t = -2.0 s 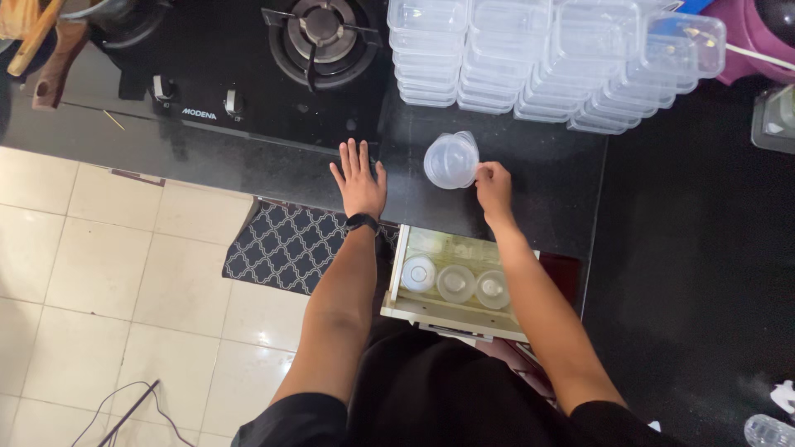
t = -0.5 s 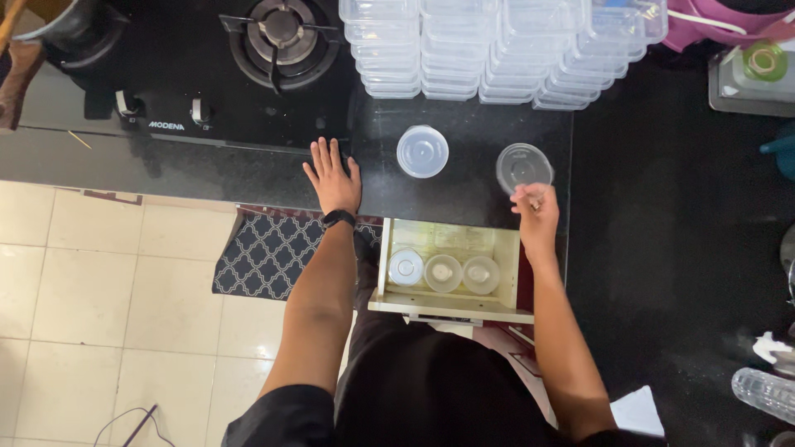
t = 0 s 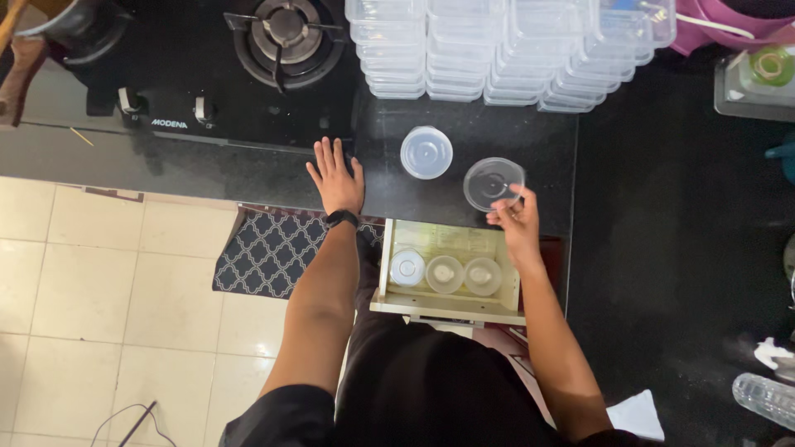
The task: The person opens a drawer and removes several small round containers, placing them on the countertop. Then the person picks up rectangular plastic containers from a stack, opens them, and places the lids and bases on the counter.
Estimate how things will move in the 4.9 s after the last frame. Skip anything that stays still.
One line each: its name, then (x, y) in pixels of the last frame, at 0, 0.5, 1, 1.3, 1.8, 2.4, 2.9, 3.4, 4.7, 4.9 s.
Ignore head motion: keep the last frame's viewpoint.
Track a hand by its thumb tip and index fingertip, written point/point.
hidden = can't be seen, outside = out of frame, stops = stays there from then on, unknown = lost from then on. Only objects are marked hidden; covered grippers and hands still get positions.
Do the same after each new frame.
clear round plastic lid: (494, 185) (470, 198) (467, 202) (439, 233) (415, 248) (404, 261) stops
right hand: (499, 201)/(510, 185) (481, 212)/(509, 194) (463, 215)/(493, 189) (448, 227)/(453, 214) (423, 251)/(428, 242) (412, 251)/(411, 242) (413, 256)/(410, 249) (410, 281)/(401, 274) (446, 181)/(441, 185) (452, 160)/(453, 168)

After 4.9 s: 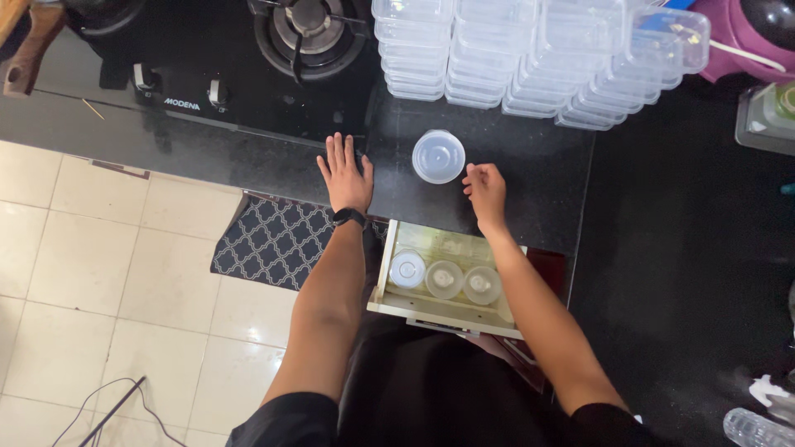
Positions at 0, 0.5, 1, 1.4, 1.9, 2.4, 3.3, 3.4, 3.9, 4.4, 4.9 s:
clear round plastic lid: (439, 156) (439, 157) (451, 155) (499, 177) (502, 188) (496, 195) (495, 187) (488, 191) (471, 207) (494, 185) (484, 147)
right hand: (470, 165)/(469, 173) (464, 163)/(464, 170) (475, 167)/(469, 171) (516, 193)/(512, 198) (497, 199)/(532, 173) (472, 211)/(512, 163) (494, 200)/(501, 197) (479, 208)/(489, 200) (478, 206)/(484, 203) (507, 186)/(514, 183) (492, 146)/(496, 146)

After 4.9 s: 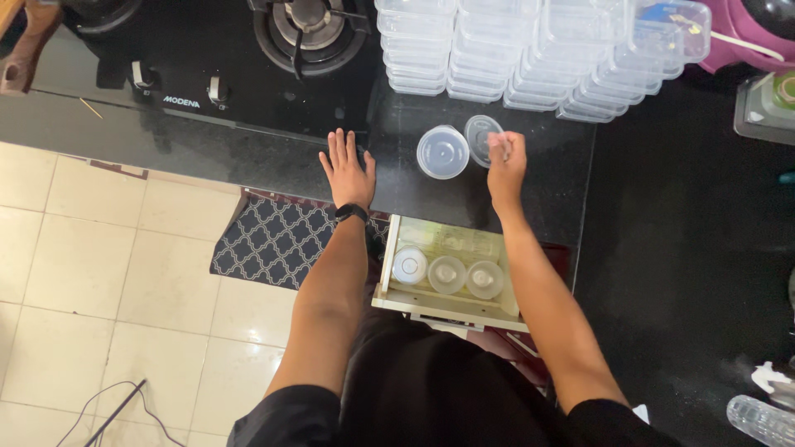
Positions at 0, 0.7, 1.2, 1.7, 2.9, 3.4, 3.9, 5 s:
clear round plastic lid: (486, 140) (447, 259) (416, 245) (410, 257) (412, 267) stops
right hand: (493, 140)/(497, 139) (454, 244)/(452, 237) (425, 235)/(422, 232) (420, 242)/(416, 236) (430, 262)/(422, 257) (421, 278)/(412, 274) (412, 279)/(406, 272) (454, 168)/(458, 176)

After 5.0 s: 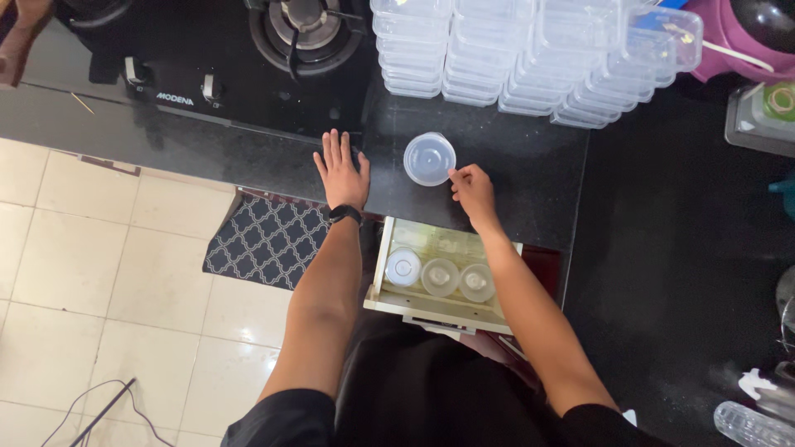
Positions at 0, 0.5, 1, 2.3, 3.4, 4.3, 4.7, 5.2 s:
clear round plastic lid: (430, 159) (437, 158) (469, 164) (486, 201) (463, 204) (411, 248) (405, 260) (404, 264)
right hand: (451, 171)/(455, 179) (458, 169)/(453, 173) (483, 179)/(477, 183) (487, 194)/(508, 175) (470, 207)/(476, 201) (426, 240)/(416, 232) (417, 250)/(406, 242) (422, 260)/(406, 240)

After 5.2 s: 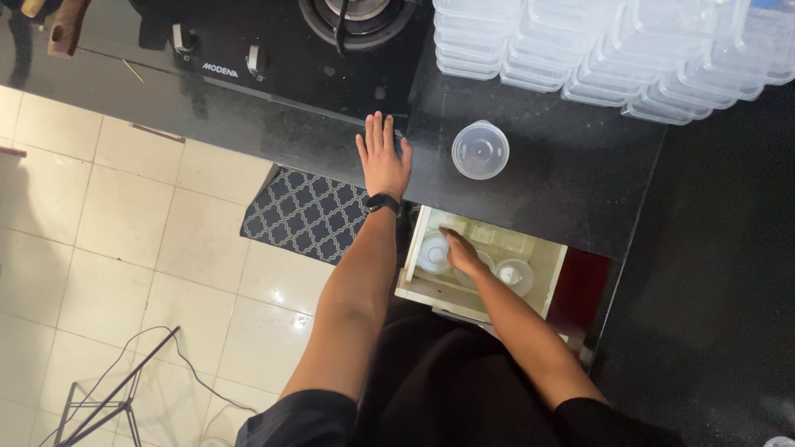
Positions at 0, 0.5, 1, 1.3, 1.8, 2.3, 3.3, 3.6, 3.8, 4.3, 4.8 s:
right hand: (454, 248)/(439, 225) (453, 253)/(436, 226) (449, 255)/(433, 236) (444, 260)/(429, 242) (441, 273)/(429, 260) (440, 267)/(433, 257) (451, 254)/(434, 248) (447, 253)/(433, 245) (450, 249)/(440, 241) (449, 230)/(443, 222) (500, 158)/(506, 163)

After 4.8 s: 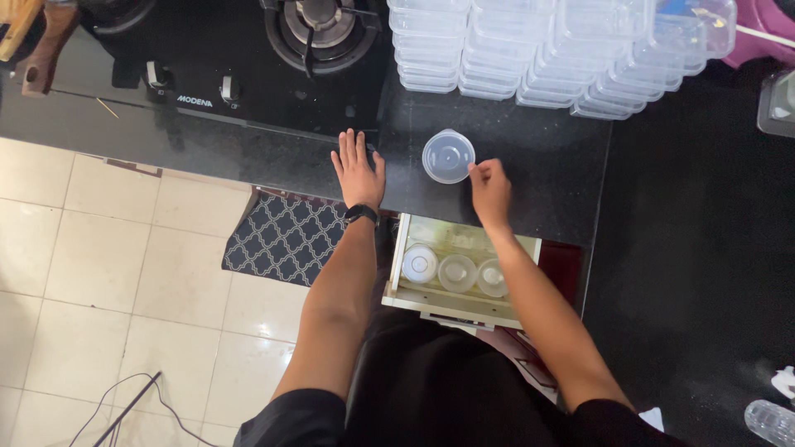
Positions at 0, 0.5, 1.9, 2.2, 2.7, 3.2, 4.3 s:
clear round plastic lid: (448, 156) (458, 151) (509, 179) (506, 189) (456, 248) (423, 256) (417, 262)
left hand: (375, 154)/(359, 132) (375, 156)/(360, 134) (376, 155)/(363, 133) (376, 154)/(362, 133) (374, 155)/(360, 133) (371, 150)/(359, 139) (365, 156)/(363, 154)
right hand: (470, 165)/(477, 170) (479, 163)/(478, 171) (490, 203)/(521, 155) (493, 213)/(519, 157) (462, 233)/(460, 225) (439, 253)/(439, 250) (428, 255)/(424, 244)

